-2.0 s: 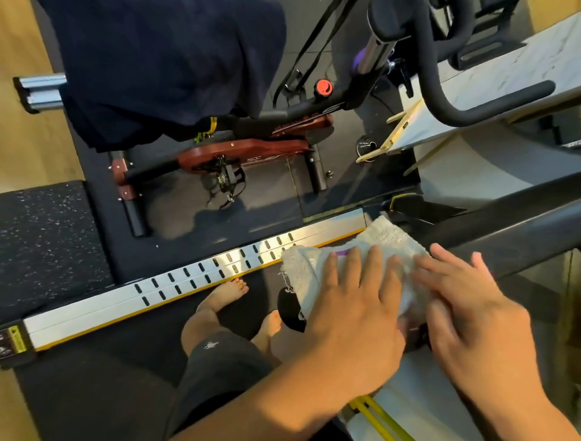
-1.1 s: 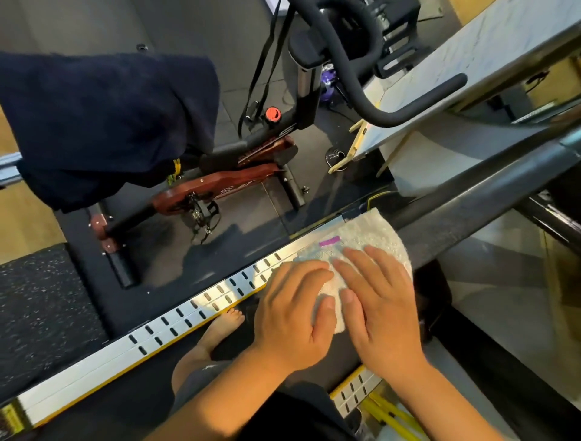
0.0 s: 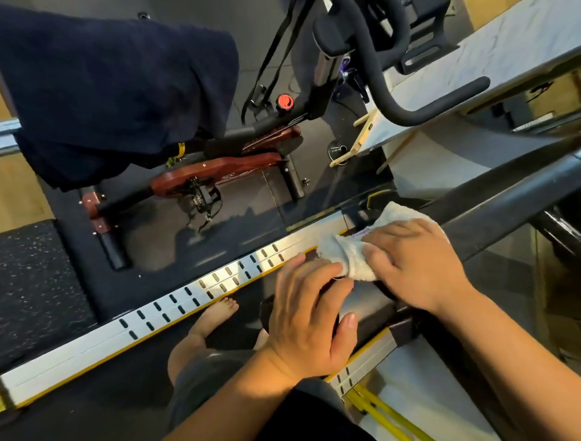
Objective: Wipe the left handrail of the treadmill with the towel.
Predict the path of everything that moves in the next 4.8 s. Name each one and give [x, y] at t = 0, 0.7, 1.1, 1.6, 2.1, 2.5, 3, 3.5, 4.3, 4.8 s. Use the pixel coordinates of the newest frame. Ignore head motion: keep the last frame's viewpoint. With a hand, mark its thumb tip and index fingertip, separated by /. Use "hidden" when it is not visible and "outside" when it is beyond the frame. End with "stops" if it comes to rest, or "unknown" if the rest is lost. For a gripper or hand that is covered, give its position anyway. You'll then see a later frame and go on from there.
white towel with purple tag: [377, 244] [337, 257] [352, 239] [366, 263] [383, 271] [423, 278] [426, 300] [374, 301] [373, 283] [365, 272]
left hand: [352, 305]/[349, 274] [339, 301]/[345, 297] [319, 299]/[333, 295] [338, 302]/[334, 278] [350, 307]/[342, 274] [366, 309]/[366, 269] [378, 316]/[390, 266] [360, 336]/[379, 296] [362, 290]/[381, 253] [364, 284]/[365, 247]
right hand: [368, 244]/[363, 250] [311, 258]/[320, 268] [331, 245]/[344, 251] [370, 277]/[351, 264] [378, 306]/[368, 271] [391, 304]/[427, 283] [382, 309]/[405, 281] [376, 335]/[398, 315] [370, 314]/[387, 301] [375, 312]/[384, 281]

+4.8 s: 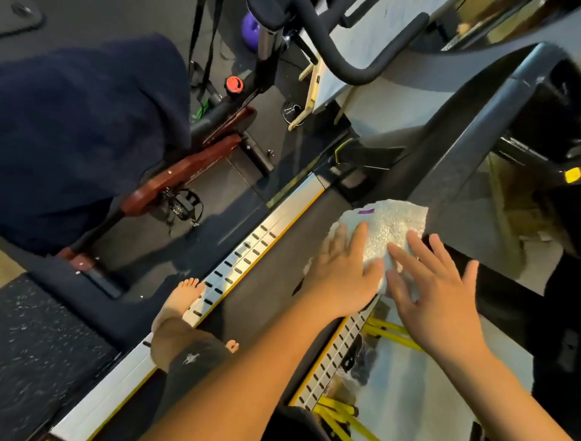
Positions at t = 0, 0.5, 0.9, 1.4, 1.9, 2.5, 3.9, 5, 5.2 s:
white towel with purple tag: [372, 244] [363, 236] [387, 239] [407, 227] [431, 227] [439, 226] [429, 223] [436, 213] [442, 229]
left hand: [376, 255]/[366, 221] [361, 243]/[347, 220] [399, 270]/[395, 217] [391, 279]/[427, 220] [409, 259]/[430, 222] [429, 243]/[453, 219] [415, 270]/[425, 246] unknown
right hand: [391, 275]/[390, 246] [374, 262]/[364, 235] [391, 282]/[386, 282] [415, 255]/[422, 228] [412, 250]/[446, 229] [435, 238]/[424, 223] [419, 239]/[410, 221] [434, 233]/[431, 218] [441, 256]/[425, 235]

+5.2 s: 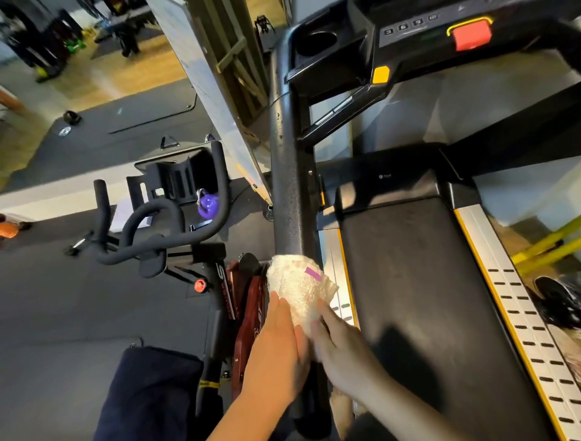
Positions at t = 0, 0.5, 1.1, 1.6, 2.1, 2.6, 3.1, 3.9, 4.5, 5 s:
white towel with purple tag: [300, 289] [296, 306] [296, 295] [284, 278] [282, 287] [279, 275] [287, 283] [286, 251] [294, 236] [298, 246]
left hand: [301, 327]/[283, 289] [286, 323]/[290, 324] [285, 311]/[285, 292] [273, 292]/[277, 282] [278, 296]/[287, 290] [273, 282]/[277, 272] [272, 287]/[285, 281] [273, 256]/[275, 249] [297, 239]/[282, 218] [321, 273]/[315, 238]
right hand: [310, 316]/[304, 298] [295, 359]/[286, 338] [303, 339]/[300, 310] [290, 319]/[290, 291] [276, 322]/[276, 304] [282, 312]/[279, 293] [289, 324]/[279, 297] [292, 287]/[281, 260] [324, 281]/[302, 236] [323, 293]/[314, 245]

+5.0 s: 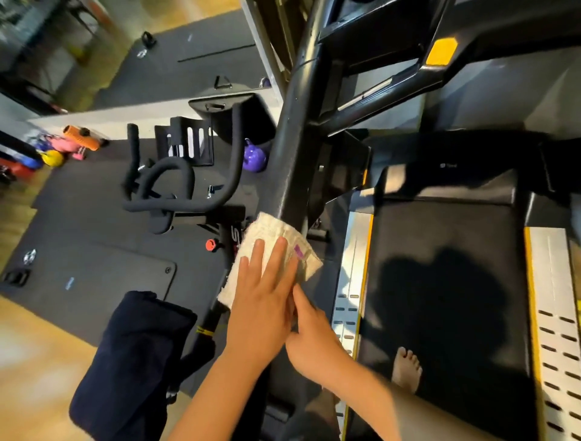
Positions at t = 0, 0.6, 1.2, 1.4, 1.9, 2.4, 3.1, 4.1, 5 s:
white towel with purple tag: [270, 262] [272, 261] [266, 268] [262, 290] [277, 255] [281, 236] [290, 249] [277, 247] [268, 262]
left hand: [289, 296]/[293, 257] [284, 288]/[275, 243] [289, 296]/[261, 250] [283, 332]/[258, 281] [274, 271]/[262, 232] [287, 265]/[283, 228] [312, 281]/[321, 246] [276, 260]/[262, 227] [243, 276]/[252, 271]
right hand: [278, 324]/[285, 267] [278, 314]/[279, 257] [272, 267]/[283, 244] [266, 279]/[286, 259] [295, 261]/[295, 234] [295, 253]/[297, 230] [299, 275]/[295, 266] [296, 254]/[292, 241] [272, 286]/[260, 265]

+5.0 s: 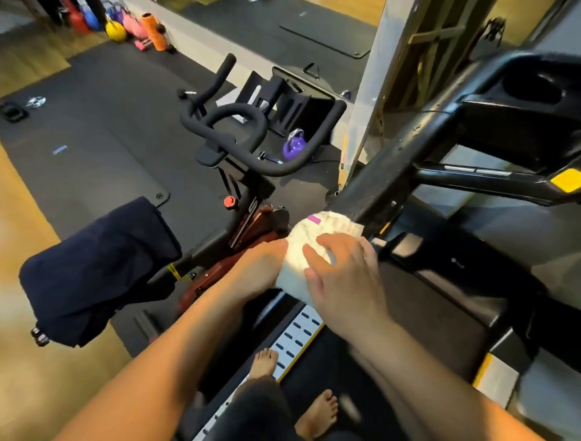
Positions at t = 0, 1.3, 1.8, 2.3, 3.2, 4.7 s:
white towel with purple tag: [318, 255] [298, 241] [297, 223] [312, 228] [328, 213] [333, 245]
left hand: [290, 252]/[292, 252] [294, 240]/[302, 236] unknown
right hand: [313, 278]/[311, 253] [270, 238]/[291, 250] [277, 241]/[300, 240] [272, 239]/[300, 243] [303, 226]/[316, 206] [321, 277]/[345, 246]

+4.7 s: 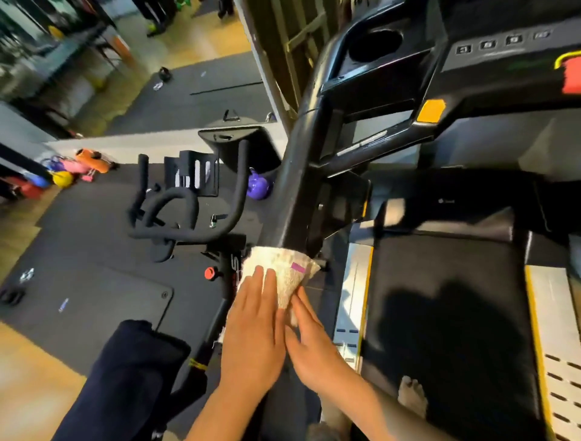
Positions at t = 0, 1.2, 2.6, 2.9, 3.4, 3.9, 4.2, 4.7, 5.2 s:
white towel with purple tag: [272, 284] [305, 201] [310, 215] [320, 207] [286, 207] [290, 201] [288, 193] [265, 206] [284, 199]
left hand: [281, 308]/[268, 271] [274, 225]/[276, 207] [277, 215]/[284, 201] [274, 222]/[283, 210] [268, 215]/[272, 208] [260, 233]/[264, 217] [265, 223]/[265, 209] [264, 211]/[270, 203] [275, 199]/[275, 176]
right hand: [278, 318]/[286, 277] [287, 215]/[314, 194] [294, 221]/[313, 194] [309, 208]/[325, 190] [275, 243]/[270, 213] [276, 227]/[261, 212] [284, 208]/[274, 198] [262, 209]/[259, 203] [284, 189]/[282, 178]

